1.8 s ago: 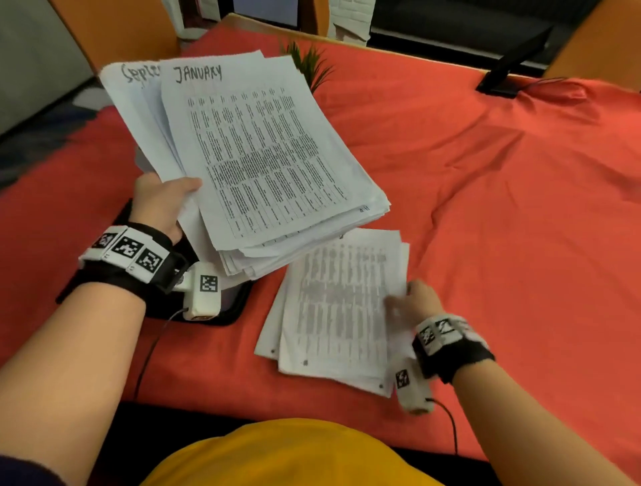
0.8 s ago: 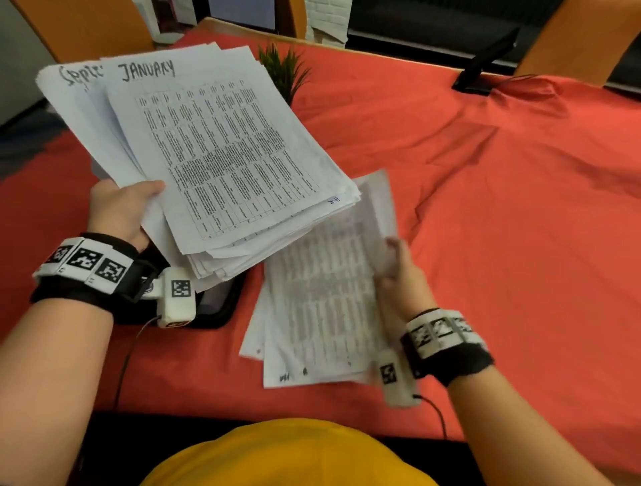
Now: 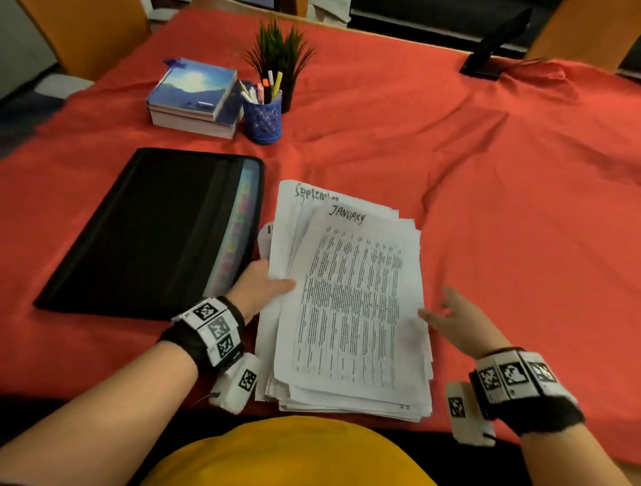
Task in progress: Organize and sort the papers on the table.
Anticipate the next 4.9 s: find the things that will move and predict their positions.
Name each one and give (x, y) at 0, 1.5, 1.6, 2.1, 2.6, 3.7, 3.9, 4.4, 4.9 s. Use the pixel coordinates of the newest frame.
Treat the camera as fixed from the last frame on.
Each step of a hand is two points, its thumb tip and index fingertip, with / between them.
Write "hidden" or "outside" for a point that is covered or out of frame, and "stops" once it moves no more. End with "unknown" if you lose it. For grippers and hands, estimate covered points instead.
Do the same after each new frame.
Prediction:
printed sheets labelled January: (351, 303) (344, 314) (345, 312) stops
left hand: (293, 284)/(294, 268) (301, 242)/(306, 232) (301, 241)/(307, 230) (302, 239)/(309, 228) (308, 239)/(315, 224) stops
right hand: (419, 312)/(434, 290) (359, 265)/(354, 261) (356, 259)/(355, 254) (358, 256)/(353, 234) (357, 254)/(347, 225) (362, 255)/(362, 227) (360, 257)/(359, 222) (372, 256)/(364, 230) (367, 250)/(361, 234)

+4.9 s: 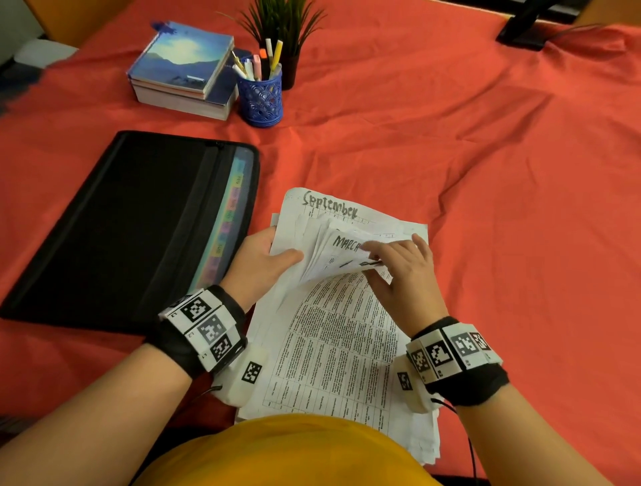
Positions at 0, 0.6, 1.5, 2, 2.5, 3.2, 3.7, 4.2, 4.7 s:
left hand: (301, 249)/(308, 231) (301, 250)/(306, 231) (301, 251)/(306, 232) (305, 253)/(311, 232) (307, 253)/(313, 234) (309, 251)/(314, 234) (306, 254)/(297, 184) (322, 246)/(323, 239) (324, 252)/(320, 247)
right hand: (368, 267)/(362, 246) (371, 276)/(365, 266) (367, 267)/(362, 251) (361, 276)/(356, 234) (365, 281)/(356, 252) (370, 282)/(364, 271) (372, 285)/(362, 276) stops

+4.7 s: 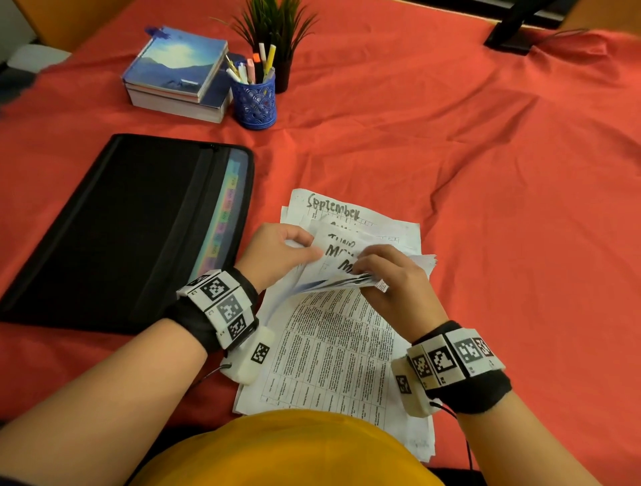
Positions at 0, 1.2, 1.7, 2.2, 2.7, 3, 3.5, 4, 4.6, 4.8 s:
printed sheets labelled January: (335, 341) (336, 346) (335, 348) (336, 349) (336, 344) (335, 344) (337, 346) (337, 350) (337, 353) (336, 358)
left hand: (319, 251)/(315, 246) (311, 267)/(323, 261) (315, 253)/(320, 236) (312, 252)/(316, 240) (320, 257)/(317, 254) (313, 251)/(310, 250) (322, 254)/(320, 243) (310, 248)/(309, 245) (314, 258)/(314, 248) (312, 262)/(311, 242)
right hand: (364, 284)/(354, 272) (367, 285)/(360, 278) (361, 287)/(357, 286) (359, 293)/(353, 287) (368, 291)/(354, 241) (366, 286)/(355, 272) (365, 293)/(354, 277) (374, 296)/(368, 288) (380, 298)/(379, 298) (392, 307)/(384, 303)

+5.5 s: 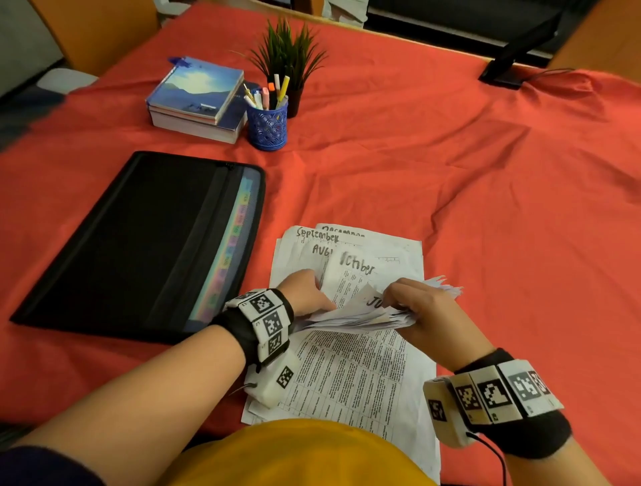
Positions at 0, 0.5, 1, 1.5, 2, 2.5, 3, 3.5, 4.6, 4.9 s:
thick stack of month-labelled papers: (346, 341) (338, 341) (339, 333) (333, 338) (337, 339) (334, 337) (325, 336) (357, 327) (355, 318) (343, 320)
printed sheet labelled October: (356, 279) (230, 164) (182, 147) (179, 133) (196, 143) (197, 147) (237, 156) (296, 277) hidden hidden
printed sheets labelled January: (349, 369) (341, 359) (343, 343) (337, 361) (339, 360) (336, 359) (327, 365) (362, 337) (356, 307) (343, 308)
left hand: (334, 305)/(324, 294) (160, 131)/(160, 131) (112, 132)/(107, 132) (111, 127)/(113, 126) (130, 131)/(124, 133) (136, 138)/(132, 138) (177, 143)/(177, 138) (292, 269)/(286, 284) (306, 298)/(297, 296) (290, 301)/(280, 299)
right hand: (394, 318)/(389, 315) (361, 280)/(349, 249) (329, 275)/(338, 252) (363, 286)/(348, 286) (370, 293)/(342, 287) (363, 297)/(340, 289) (402, 303)/(370, 287) (391, 241)/(378, 232) (428, 339)/(421, 333) (422, 352)/(426, 324)

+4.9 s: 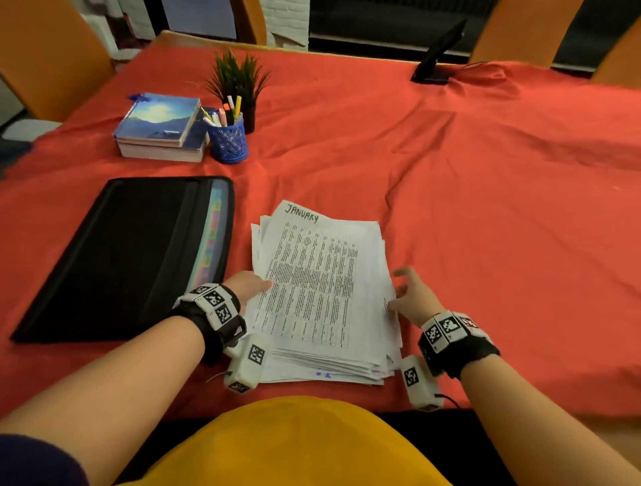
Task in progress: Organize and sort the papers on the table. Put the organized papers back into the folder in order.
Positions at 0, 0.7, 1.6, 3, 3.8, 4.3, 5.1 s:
thick stack of month-labelled papers: (320, 293) (334, 282) (335, 184) (325, 186) (328, 192) (316, 260) (306, 264)
printed sheets labelled January: (319, 283) (333, 273) (342, 181) (323, 198) (325, 204) (318, 260) (319, 258)
left hand: (271, 285)/(263, 287) (291, 267)/(291, 271) (295, 165)/(298, 158) (280, 143)/(270, 135) (281, 205)/(272, 188) (274, 260)/(263, 256) (224, 256)/(180, 242)
right hand: (391, 305)/(391, 282) (395, 290)/(394, 304) (381, 215)/(370, 199) (387, 141)/(382, 113) (369, 244)/(357, 210) (365, 283)/(368, 269) (339, 290)/(377, 271)

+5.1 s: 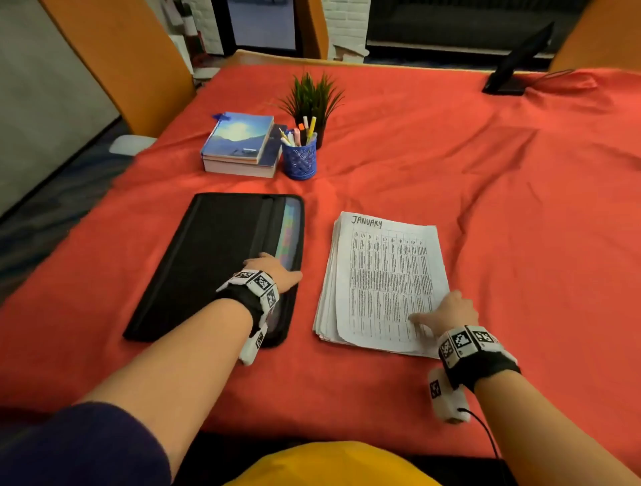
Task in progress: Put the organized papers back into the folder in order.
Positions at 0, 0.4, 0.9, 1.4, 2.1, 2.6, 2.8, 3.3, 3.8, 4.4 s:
printed sheets labelled January: (389, 283) (385, 283) (374, 289) (359, 290) (362, 292) (370, 293) (379, 292) (391, 294) (396, 248) (321, 227)
black expanding folder with coloured tabs: (220, 261) (207, 265) (205, 265) (205, 262) (210, 265) (210, 266) (210, 266) (208, 265) (192, 265) (183, 268)
left hand: (298, 275)/(257, 258) (238, 249)/(241, 263) (237, 251)/(237, 266) (240, 250)/(240, 266) (242, 251)/(243, 267) (242, 250)/(243, 267) (242, 251)/(245, 266) (239, 249)/(243, 265) (228, 245)/(225, 264) (235, 243)/(237, 260)
right hand: (409, 317)/(450, 301) (443, 298)/(441, 295) (428, 316)/(432, 312) (401, 323)/(416, 318) (395, 321)/(430, 314) (411, 323)/(431, 314) (440, 312)/(433, 308) (433, 312)/(445, 305) (448, 261)/(446, 262) (359, 208)/(367, 209)

